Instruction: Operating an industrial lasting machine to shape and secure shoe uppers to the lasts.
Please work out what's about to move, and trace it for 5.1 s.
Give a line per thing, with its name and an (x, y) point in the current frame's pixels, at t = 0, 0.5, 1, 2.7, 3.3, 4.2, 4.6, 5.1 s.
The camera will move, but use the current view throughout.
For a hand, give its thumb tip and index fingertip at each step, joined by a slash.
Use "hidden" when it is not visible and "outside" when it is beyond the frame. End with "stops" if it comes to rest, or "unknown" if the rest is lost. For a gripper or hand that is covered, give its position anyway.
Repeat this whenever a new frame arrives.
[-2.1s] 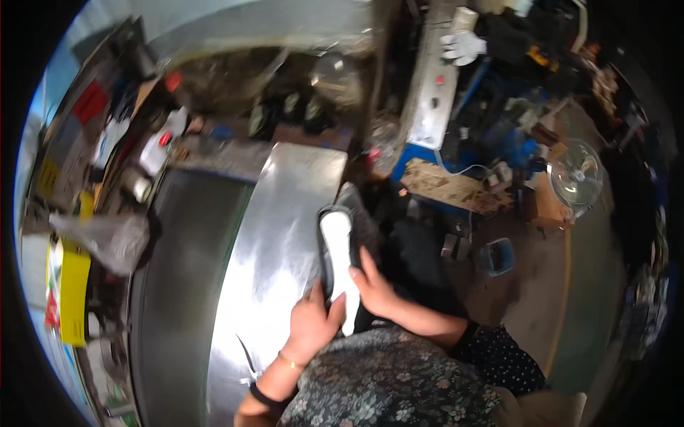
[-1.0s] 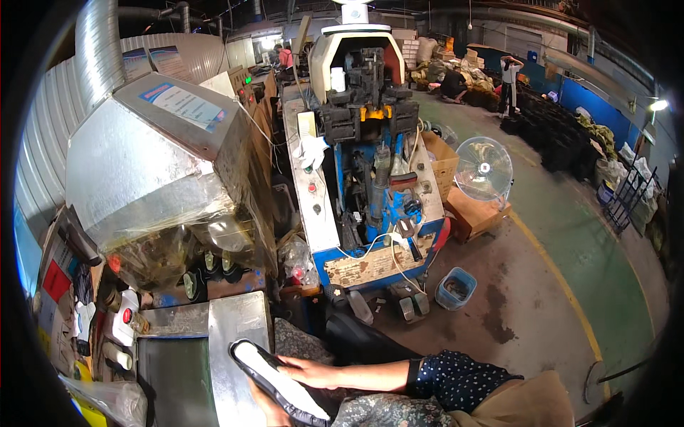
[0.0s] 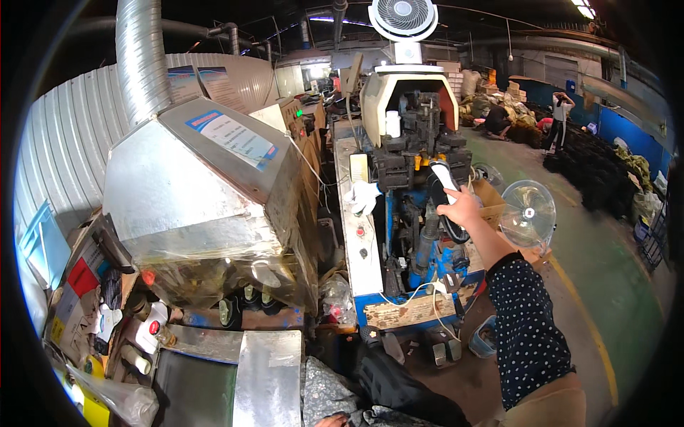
black shoe on green last with white insole: hidden hidden hidden hidden hidden (315, 419) (336, 422) (339, 422)
right hand: (441, 211)/(447, 189) (438, 215)/(441, 193) (446, 208)/(451, 188) (408, 258)/(402, 252) (357, 385)/(355, 378) (293, 402)/(283, 386) (310, 407)/(300, 397) (339, 405)/(352, 409)

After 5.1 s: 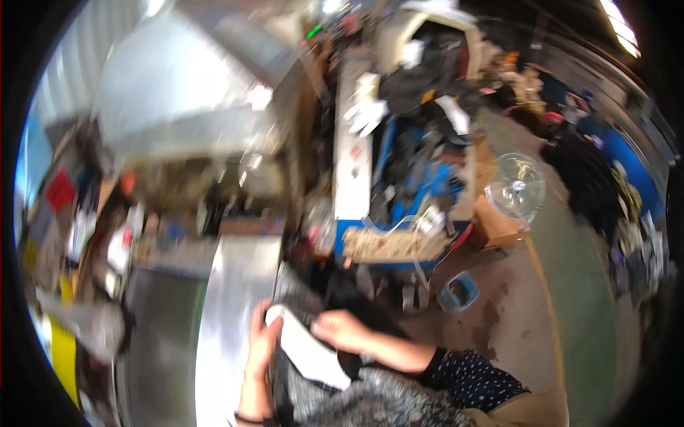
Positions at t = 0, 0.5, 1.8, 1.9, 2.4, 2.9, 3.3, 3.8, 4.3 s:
black shoe on green last with white insole: (452, 117) (452, 117) (452, 117) (452, 117) (452, 117) (461, 132) (412, 181) (335, 339) (260, 274)
black shoe on green last with white insole: (310, 350) (321, 351) (273, 344) (272, 343) (243, 332) (240, 330) (237, 328) (232, 325) (247, 358)
left hand: (282, 321)/(272, 302) (299, 325)/(287, 310) (258, 365)/(255, 362) (257, 371)/(253, 365) (251, 387)/(237, 371) (284, 384)/(277, 368) (310, 344)/(301, 329) (337, 370)/(330, 344) (235, 363)/(212, 353)
right hand: (314, 329)/(326, 336) (310, 337)/(319, 335) (281, 343)/(298, 322) (280, 343)/(297, 321) (323, 288)/(317, 281) (437, 160)/(450, 136) (390, 249)/(398, 198) (333, 345)/(309, 327) (309, 267)/(301, 254)

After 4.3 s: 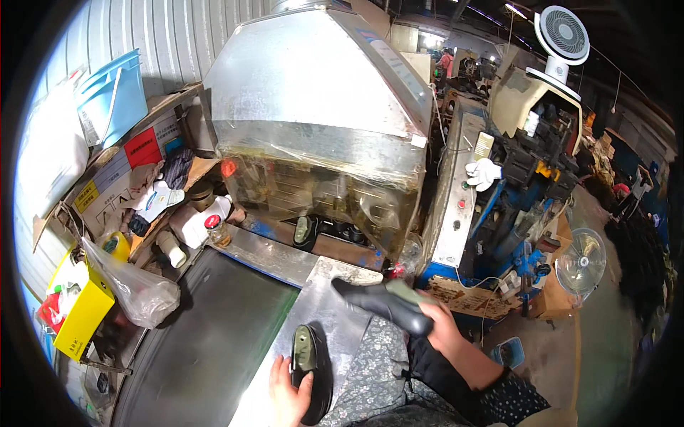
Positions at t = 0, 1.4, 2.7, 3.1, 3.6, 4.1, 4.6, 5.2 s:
black shoe on green last with white insole: (385, 304) (344, 246) stops
black shoe on green last with white insole: (310, 370) (551, 220) (535, 203) (532, 190) (537, 187) stops
left hand: (312, 377)/(289, 361) (394, 395)/(394, 386) (390, 396)/(390, 383) (382, 388)/(382, 378) (398, 386)/(393, 381) (397, 386)/(391, 380) (386, 388)/(385, 375) (387, 385)/(384, 376)
right hand: (423, 306)/(415, 292) (558, 250)/(571, 222) (538, 215)/(547, 196) (538, 199)/(547, 183) (543, 194)/(551, 178) (542, 195)/(551, 179) (552, 188)/(558, 176) (550, 187)/(558, 179)

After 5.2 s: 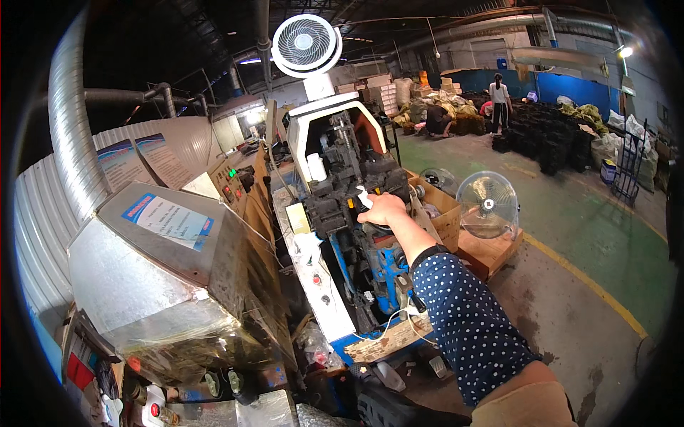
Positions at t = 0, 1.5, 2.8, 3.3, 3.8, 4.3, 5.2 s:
black shoe on green last with white insole: (242, 385) (242, 385) (242, 385) (242, 385) (232, 376) stops
black shoe on green last with white insole: (370, 208) (384, 267) outside (212, 380) stops
right hand: (362, 220)/(372, 198) (398, 311)/(398, 269) outside outside/(202, 411) (229, 389)/(237, 363) outside/(336, 421) outside

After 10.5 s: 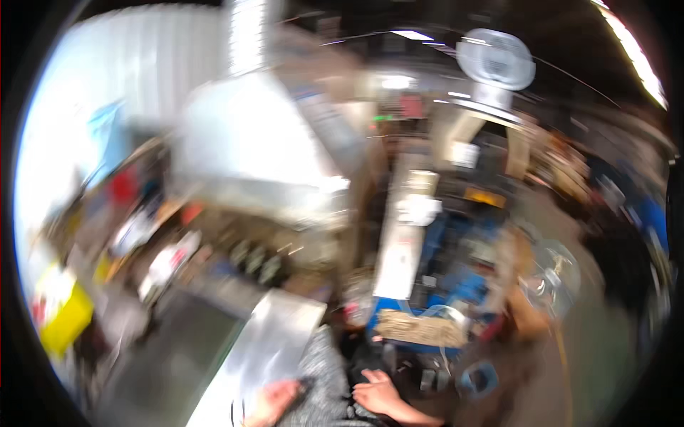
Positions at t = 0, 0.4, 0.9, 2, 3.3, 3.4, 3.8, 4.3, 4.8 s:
black shoe on green last with white insole: hidden outside outside outside (426, 293) (456, 255) (487, 224) (491, 221) (485, 207)
right hand: (352, 398)/(357, 396) (351, 387)/(351, 384) (348, 390)/(347, 386) outside (427, 332)/(436, 298) (451, 286)/(462, 258) (478, 243)/(491, 224) (474, 246)/(487, 227) (468, 226)/(480, 211)

